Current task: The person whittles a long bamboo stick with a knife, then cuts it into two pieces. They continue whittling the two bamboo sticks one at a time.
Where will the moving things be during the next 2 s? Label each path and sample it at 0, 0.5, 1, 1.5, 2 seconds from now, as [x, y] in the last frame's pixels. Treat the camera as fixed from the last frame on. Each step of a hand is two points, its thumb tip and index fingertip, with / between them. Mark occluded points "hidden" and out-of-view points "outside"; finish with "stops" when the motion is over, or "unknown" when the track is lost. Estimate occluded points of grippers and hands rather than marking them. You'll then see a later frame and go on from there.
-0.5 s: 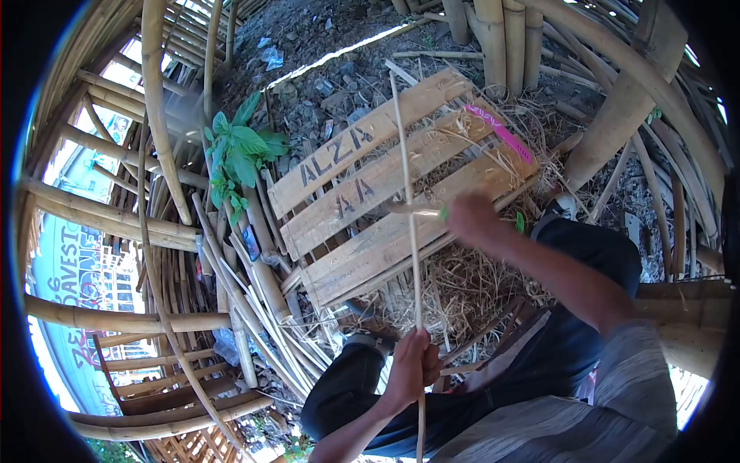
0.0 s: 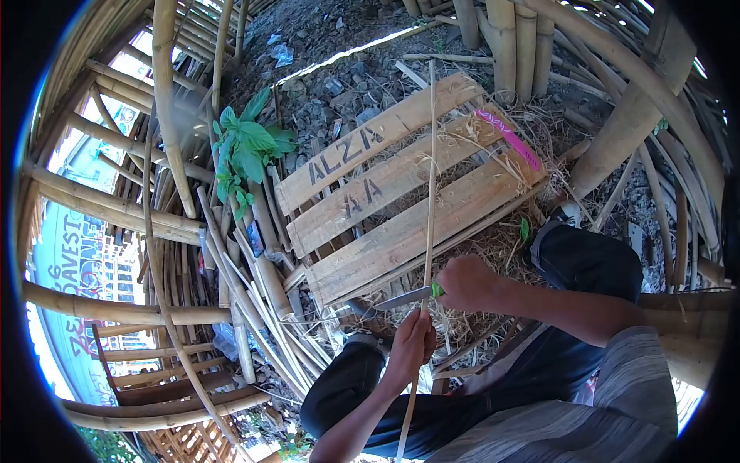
knife with green handle: [420, 294] [420, 270] [428, 249] [434, 206] [435, 232]
left hand: [424, 313]/[427, 328] [418, 314]/[419, 331] [420, 319]/[419, 345] [429, 325]/[428, 350] [424, 319]/[424, 345]
right hand: [441, 296]/[452, 287] [440, 263]/[451, 261] [445, 245]/[457, 243] [460, 217]/[468, 221] [456, 239]/[466, 234]

